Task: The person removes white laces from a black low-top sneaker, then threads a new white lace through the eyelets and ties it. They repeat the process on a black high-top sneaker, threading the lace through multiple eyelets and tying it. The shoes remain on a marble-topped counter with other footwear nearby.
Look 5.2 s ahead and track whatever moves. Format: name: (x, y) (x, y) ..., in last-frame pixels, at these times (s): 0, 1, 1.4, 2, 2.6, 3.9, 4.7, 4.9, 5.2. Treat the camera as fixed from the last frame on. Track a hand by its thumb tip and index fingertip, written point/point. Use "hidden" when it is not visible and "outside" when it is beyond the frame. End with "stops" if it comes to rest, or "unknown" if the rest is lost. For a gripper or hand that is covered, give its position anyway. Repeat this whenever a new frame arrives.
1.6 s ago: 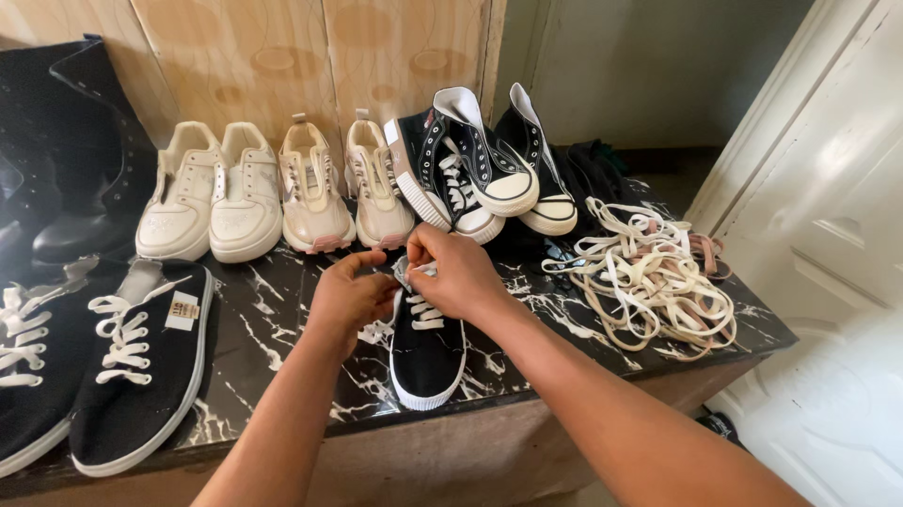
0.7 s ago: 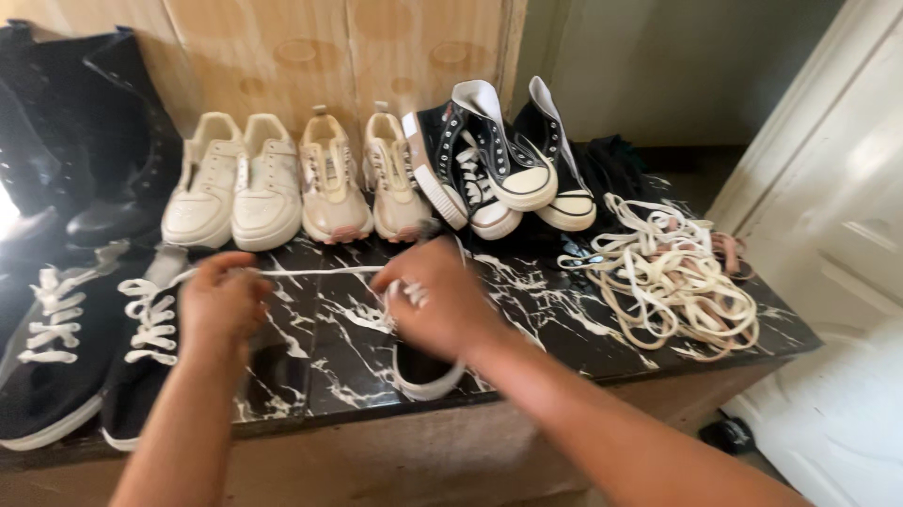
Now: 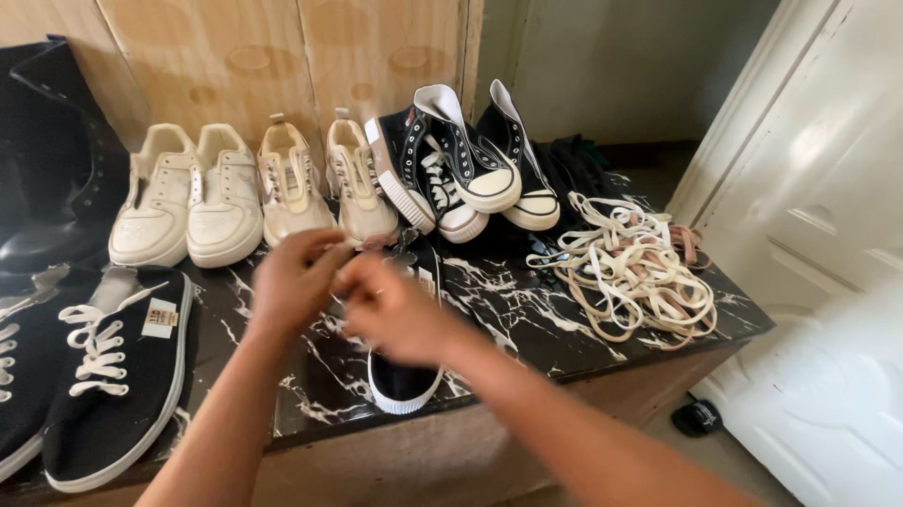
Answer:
black low-top sneaker: (406, 338) (410, 337) (407, 336) (438, 327) (432, 328) (425, 320) (426, 322) (426, 325) (419, 322)
white shoelace: (364, 251) (431, 295) (431, 277) (444, 296) (451, 301) stops
left hand: (344, 247)/(340, 233) (409, 286)/(408, 276) (420, 223)/(414, 217) (397, 288)/(389, 283) (402, 320)/(393, 309) (406, 290)/(419, 302) (409, 304)/(419, 307) (410, 316)/(414, 316) (407, 307)/(412, 316)
right hand: (353, 313)/(346, 291) (431, 282)/(446, 263) (429, 256)/(428, 250) (471, 263)/(469, 264) (459, 387)/(455, 293) (462, 369)/(461, 285) (465, 365)/(468, 297) (464, 362)/(473, 292) (464, 362)/(467, 323)

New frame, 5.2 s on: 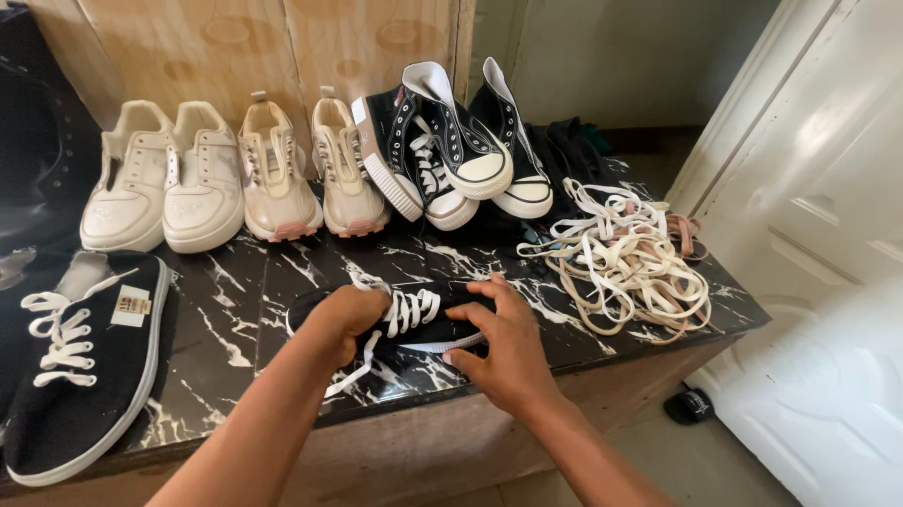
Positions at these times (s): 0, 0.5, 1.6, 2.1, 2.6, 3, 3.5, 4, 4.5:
black low-top sneaker: (405, 315) (401, 316) (408, 319) (404, 317) (411, 302) (406, 316) (389, 301) (388, 314) (398, 298)
left hand: (394, 299)/(400, 308) (411, 313)/(410, 307) (364, 308)/(378, 306) (371, 300)/(376, 304) (392, 249)/(419, 264) (399, 296)/(406, 296) (341, 280)/(359, 280) (370, 309)/(383, 291) (346, 240)/(405, 245)
right hand: (450, 359)/(453, 318) (437, 335)/(441, 318) (444, 336)/(443, 325) (446, 331)/(449, 321) (453, 319)/(449, 304) (477, 331)/(457, 281) (472, 333)/(441, 278) (470, 336)/(454, 263) (472, 328)/(461, 248)

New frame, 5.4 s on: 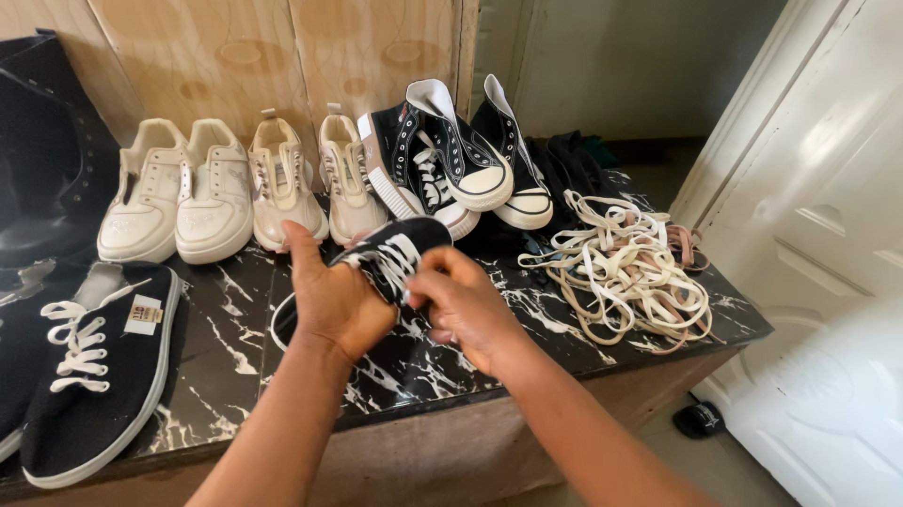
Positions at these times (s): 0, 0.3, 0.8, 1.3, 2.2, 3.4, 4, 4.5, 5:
black low-top sneaker: (378, 268) (379, 283) (394, 295) (378, 284) (377, 265) (389, 295) (407, 297) (406, 314) (414, 325)
white shoelace: (394, 265) (398, 284) (414, 283) (399, 287) (387, 272) (393, 294) (398, 301) stops
left hand: (276, 219)/(390, 214) (297, 241)/(414, 254) (311, 246)/(429, 253) (277, 239)/(400, 237) (283, 232)/(381, 237) (289, 254)/(406, 262) (296, 244)/(401, 250) (388, 236)/(410, 273) (344, 236)/(348, 246)
right hand: (411, 280)/(416, 278) (372, 290)/(366, 272) (446, 246)/(427, 262) (466, 278)/(465, 285) (375, 288)/(379, 301) (446, 251)/(456, 254) (484, 248)/(451, 265) (464, 286)/(444, 293) (466, 319)/(470, 319)

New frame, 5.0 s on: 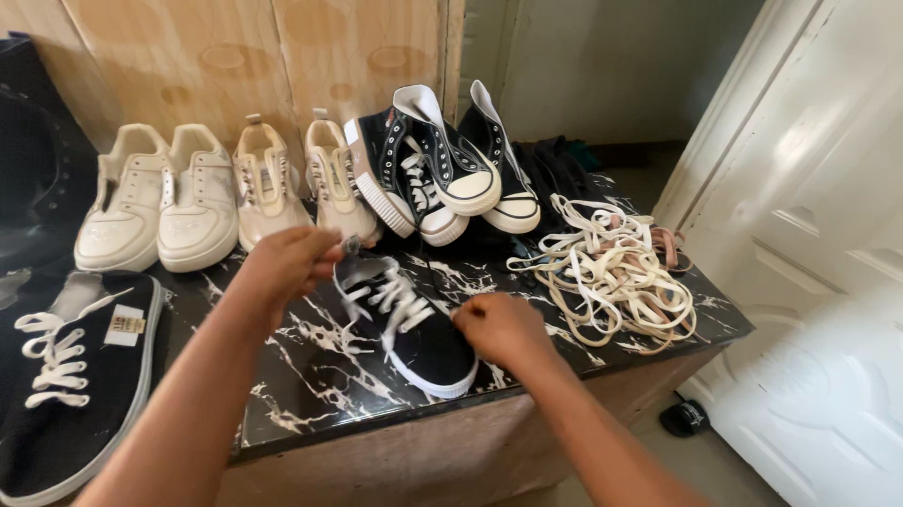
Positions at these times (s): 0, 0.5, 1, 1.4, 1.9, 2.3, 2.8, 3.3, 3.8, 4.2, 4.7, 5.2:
black low-top sneaker: (409, 321) (365, 354) stops
white shoelace: (399, 301) (372, 302) (357, 300) (370, 292) (362, 299) (363, 303) (361, 308) (366, 314) stops
left hand: (336, 236)/(340, 247) (359, 296)/(361, 315) (300, 215)/(338, 232) (386, 282)/(390, 266) (346, 251)/(321, 226) (346, 279)/(308, 207) (362, 279)/(362, 255) (363, 284)/(363, 264) (283, 310)/(287, 304) (328, 255)/(327, 264) (368, 288)/(363, 282) (344, 282)/(330, 261)
right hand: (459, 316)/(464, 316) (392, 291)/(385, 276) (392, 281)/(385, 274) (398, 243)/(386, 242) (363, 267)/(356, 253) (370, 269)/(363, 269) (374, 271)/(368, 277) (378, 274)/(368, 281) (428, 270)/(419, 271) (377, 262)/(394, 299) (361, 263)/(358, 264) (360, 281)/(360, 275)

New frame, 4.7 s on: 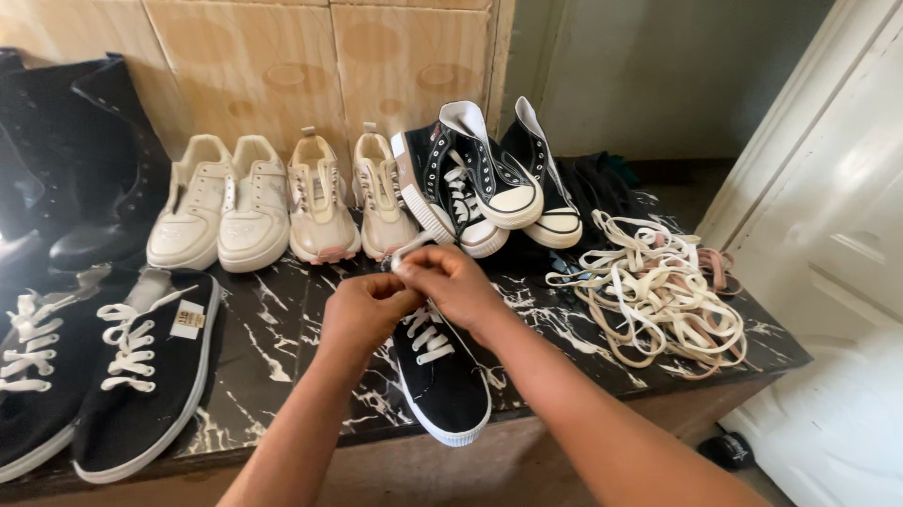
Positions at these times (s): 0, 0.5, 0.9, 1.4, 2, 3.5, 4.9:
white shoelace: (423, 318) (420, 320) (419, 320) (419, 313) (419, 318) (426, 325) (149, 336)
left hand: (412, 297)/(406, 290) (390, 289)/(376, 268) (387, 302)/(383, 293) (379, 319)/(369, 320) (400, 287)/(389, 287) (408, 304)/(399, 297) (395, 341)/(397, 341)
right hand: (407, 271)/(403, 272) (405, 289)/(404, 283) (407, 286)/(401, 301) (442, 281)/(440, 275) (428, 272)/(437, 308) (417, 291)/(418, 299) (411, 389)/(433, 306)

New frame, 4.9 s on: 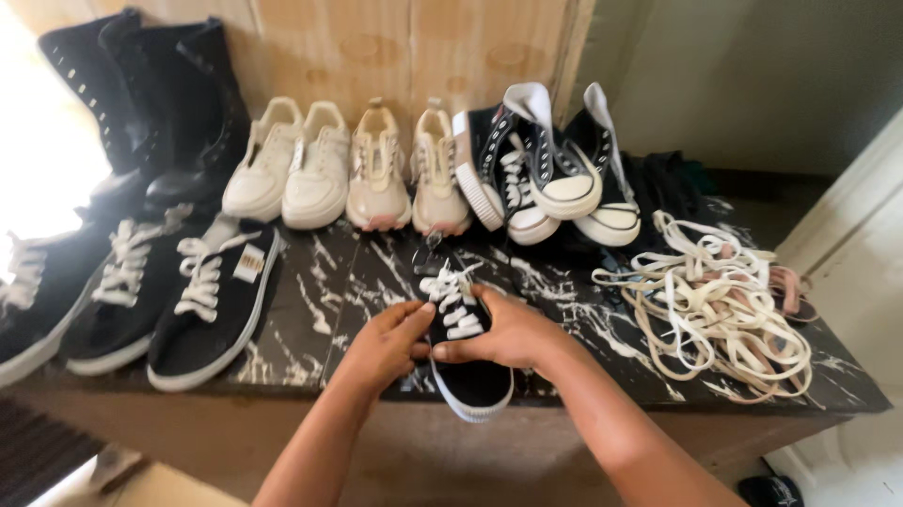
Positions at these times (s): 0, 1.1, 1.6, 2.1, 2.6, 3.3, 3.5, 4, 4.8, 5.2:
black low-top sneaker: (463, 332) (261, 300) (282, 292) (254, 306) (223, 301) (90, 338) outside outside outside outside
black low-top sneaker with tag: (212, 301) (212, 301) (212, 301) (196, 306) (178, 313) (189, 301) (189, 301) (103, 315) (94, 321) (34, 343)
black low-top sneaker with tag: (124, 292) (124, 292) (124, 292) (124, 292) (124, 292) (124, 292) (170, 315) (127, 301) (129, 299) (101, 315)
left hand: (427, 313)/(430, 314) (258, 329)/(285, 324) (143, 359)/(132, 376) (176, 369)/(140, 368) (148, 378)/(139, 371) (95, 344)/(123, 338) outside/(26, 356) outside outside outside
right hand: (436, 360)/(470, 285) (328, 293)/(322, 291) (336, 295)/(337, 290) (315, 305)/(318, 299) (284, 297)/(278, 293) (190, 318)/(182, 314) (107, 303)/(105, 281) outside/(26, 304) outside/(40, 306) outside

